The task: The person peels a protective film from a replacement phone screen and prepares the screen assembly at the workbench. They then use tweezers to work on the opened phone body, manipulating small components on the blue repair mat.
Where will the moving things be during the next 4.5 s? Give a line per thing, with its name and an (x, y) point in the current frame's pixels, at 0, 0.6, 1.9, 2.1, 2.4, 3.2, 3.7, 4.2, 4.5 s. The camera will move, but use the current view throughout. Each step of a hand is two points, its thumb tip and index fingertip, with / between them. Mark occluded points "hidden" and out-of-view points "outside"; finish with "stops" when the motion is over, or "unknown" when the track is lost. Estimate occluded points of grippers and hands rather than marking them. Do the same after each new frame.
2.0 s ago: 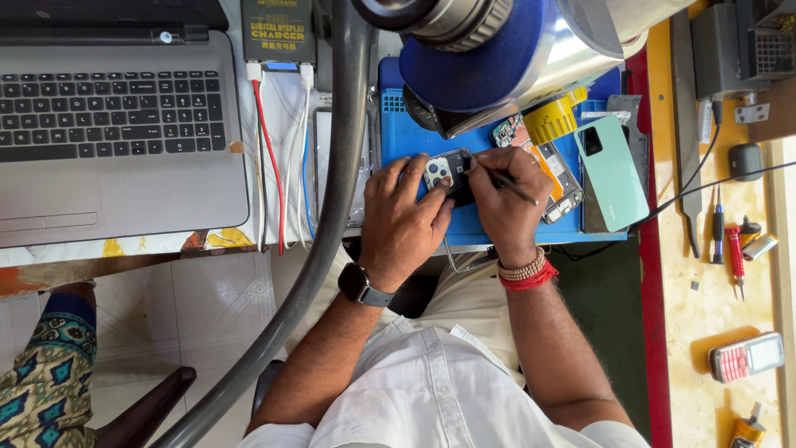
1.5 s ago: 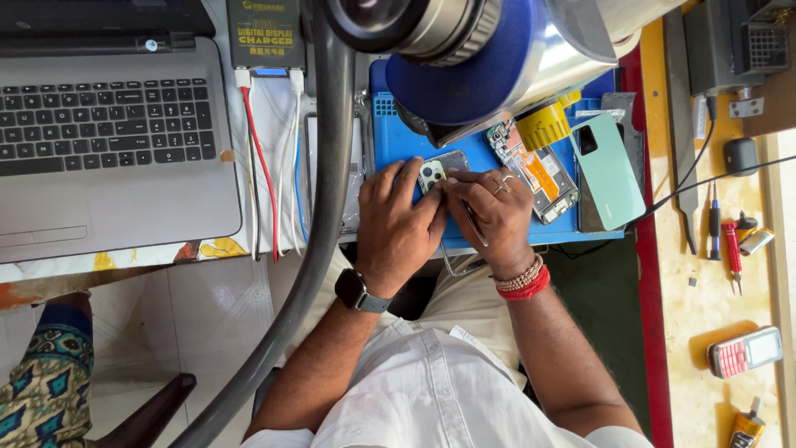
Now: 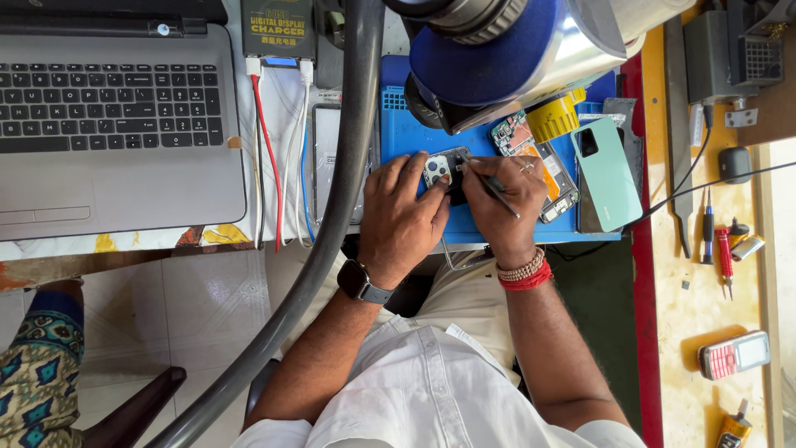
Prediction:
metal tweezers: (493, 189) (497, 192) (489, 194) (496, 196) (493, 190) (495, 199) (493, 201) (504, 208) (509, 211)
left hand: (447, 200)/(444, 179) (452, 196)/(441, 183) (454, 172)/(456, 149) stops
right hand: (470, 167)/(476, 168) (477, 168)/(485, 168) (474, 173)/(480, 171) (475, 172)/(481, 170) (473, 169)/(480, 167) (477, 174)/(486, 174) (475, 181)/(484, 182) stops

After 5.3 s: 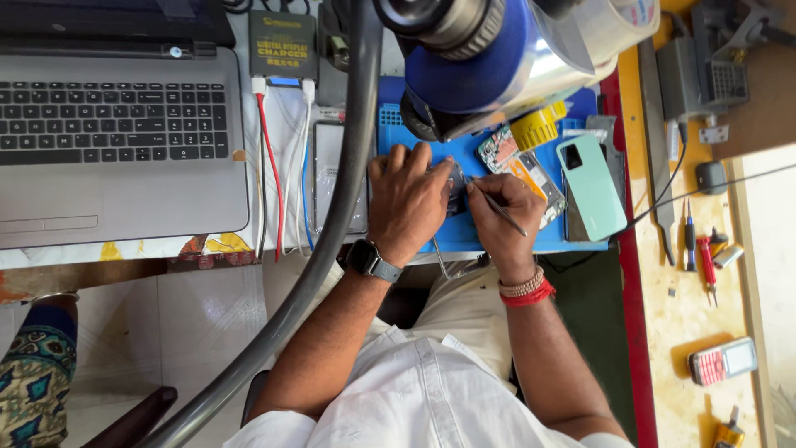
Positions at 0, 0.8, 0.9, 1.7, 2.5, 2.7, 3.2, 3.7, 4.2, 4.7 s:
metal tweezers: (499, 208) (516, 221) (526, 223) (513, 266) (506, 249) (505, 249) (495, 238) (497, 240) (502, 239) (528, 254)
left hand: (448, 185)/(450, 161) (449, 184)/(448, 161) (448, 182)/(446, 160) (440, 178)/(440, 159) (432, 175)/(439, 157) (432, 175)/(440, 158) (432, 175)/(440, 158) (434, 174)/(440, 156) (434, 175)/(435, 154) (448, 186)/(442, 150)
right hand: (471, 183)/(478, 182) (484, 193)/(492, 193) (494, 199)/(502, 200) (488, 242)/(498, 245) (479, 223)/(489, 227) (476, 221)/(487, 226) (475, 215)/(484, 219) (472, 212)/(478, 215) (475, 206)/(483, 206) (505, 228)/(514, 223)

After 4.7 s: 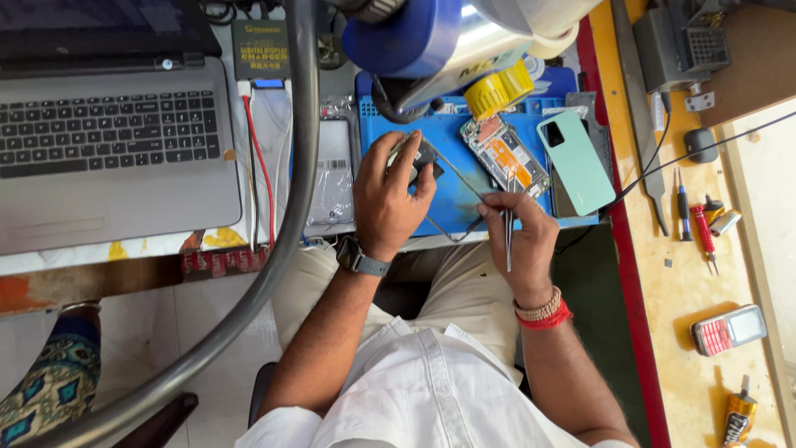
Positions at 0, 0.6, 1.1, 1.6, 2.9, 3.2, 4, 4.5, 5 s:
phone mid-frame with camera cover: (433, 172) (449, 173) (442, 174) (435, 182) (447, 195) (445, 196) (448, 195) stops
metal tweezers: (509, 227) (516, 234) (533, 234) (509, 257) (480, 210) (475, 210) (480, 208) (480, 208) (487, 208)
left hand: (426, 166)/(414, 129) (399, 168)/(378, 131) (388, 182)/(388, 157) (418, 201)/(395, 154) (450, 226)/(445, 192) (447, 227)/(442, 197) (448, 227)/(447, 194) (449, 232)/(445, 199) (449, 226)/(448, 192)
right hand: (485, 203)/(493, 197) (499, 195)/(506, 201) (496, 207)/(510, 209) (472, 235)/(485, 234) (456, 191)/(462, 185) (451, 193)/(456, 189) (457, 189)/(463, 185) (454, 190)/(457, 185) (467, 185)/(474, 184)

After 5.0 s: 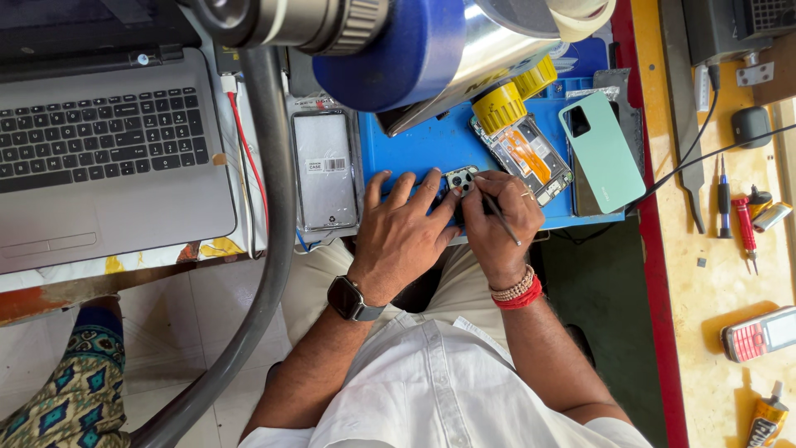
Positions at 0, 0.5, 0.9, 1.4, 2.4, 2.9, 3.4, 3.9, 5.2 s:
right hand: (474, 184)/(482, 184) (481, 181)/(491, 182) (473, 186)/(479, 184) (476, 182)/(483, 182) (458, 191)/(464, 190) (453, 191)/(458, 186) (465, 186)/(472, 184) (460, 189)/(467, 186) (458, 190)/(464, 188)

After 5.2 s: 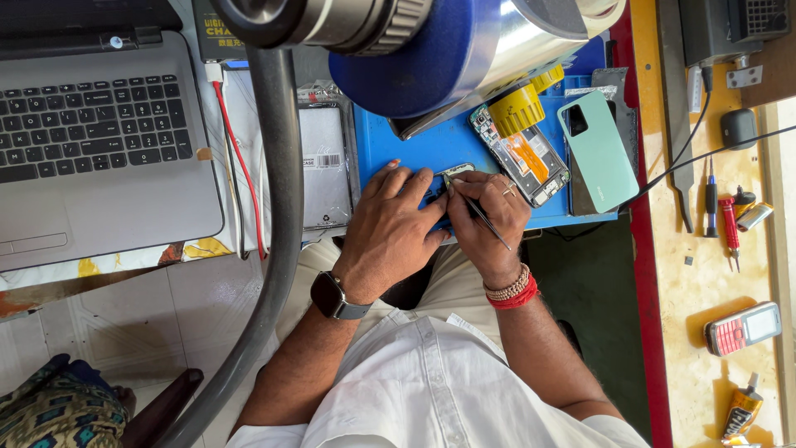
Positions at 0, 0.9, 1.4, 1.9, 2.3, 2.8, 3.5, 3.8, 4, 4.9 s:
phone mid-frame with camera cover: (448, 192) (447, 191) (450, 190) (452, 191) (456, 189) (456, 190) (461, 196) (461, 203) stops
metal tweezers: (481, 217) (484, 212) (490, 211) (492, 210) (498, 205) (498, 209) (519, 222) (530, 246) (520, 253) (511, 241)
left hand: (445, 235)/(442, 200) (446, 235)/(443, 201) (446, 234)/(445, 197) (449, 234)/(451, 194) (445, 236)/(453, 200) (445, 234)/(454, 200) (443, 233)/(461, 194) (461, 243)/(470, 180) (462, 234)/(470, 179) (464, 227)/(470, 180)
right hand: (454, 188)/(461, 187) (456, 187)/(461, 186) (464, 183)/(470, 182) (468, 185)/(474, 180) (469, 179)/(478, 179) (471, 182)/(480, 182) (489, 190)/(500, 194) (495, 213)/(508, 217) (489, 218)/(503, 225) (488, 203)/(494, 211)

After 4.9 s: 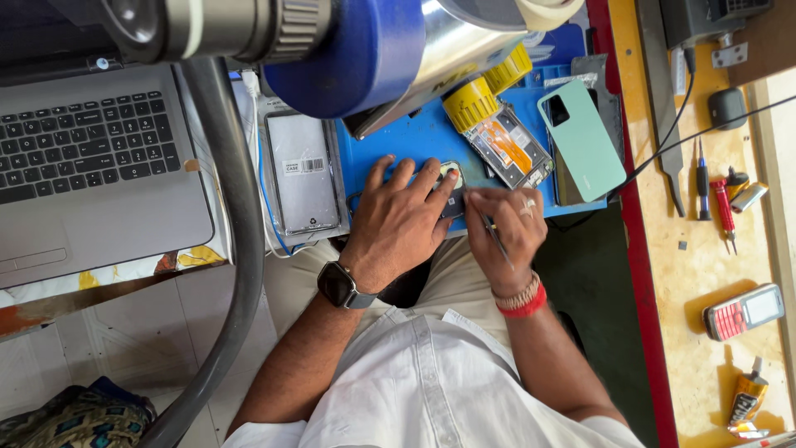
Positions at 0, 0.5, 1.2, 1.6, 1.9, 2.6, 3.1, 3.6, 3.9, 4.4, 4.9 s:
metal tweezers: (494, 233) (494, 227) (484, 212) (483, 218) (484, 221) (495, 237) (490, 229) (489, 227) (494, 234) (499, 251) (522, 265)
right hand: (470, 197)/(475, 204) (466, 192)/(476, 197) (461, 186)/(464, 178) (464, 186)/(471, 184) (467, 190)/(472, 189) (472, 200)/(478, 201) (468, 193)/(471, 192) (471, 197)/(473, 197) (472, 203)/(475, 203) (476, 218)/(482, 219) (490, 229)/(498, 230)

